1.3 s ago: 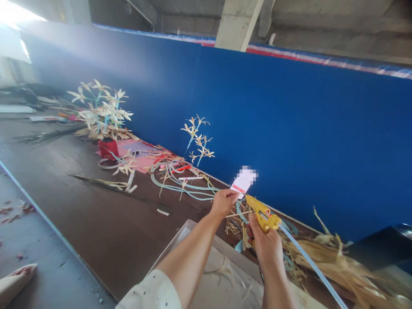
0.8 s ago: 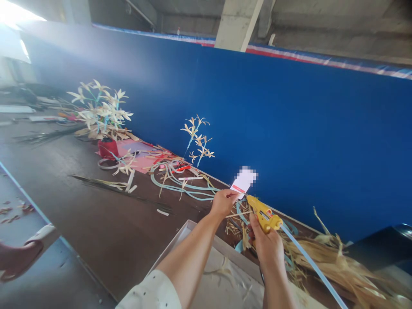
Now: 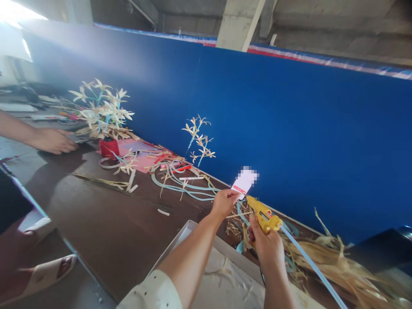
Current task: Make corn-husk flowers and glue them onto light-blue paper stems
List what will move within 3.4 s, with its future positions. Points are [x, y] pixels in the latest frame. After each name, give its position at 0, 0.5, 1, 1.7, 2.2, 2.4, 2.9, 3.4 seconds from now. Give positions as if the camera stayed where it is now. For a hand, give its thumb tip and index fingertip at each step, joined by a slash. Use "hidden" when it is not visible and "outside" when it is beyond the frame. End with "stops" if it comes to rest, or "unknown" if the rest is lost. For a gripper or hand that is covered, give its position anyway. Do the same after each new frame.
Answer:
right hand: [250, 217]/[249, 226] [251, 216]/[250, 231] [251, 216]/[251, 232] [253, 214]/[251, 229] [249, 217]/[250, 235] stops

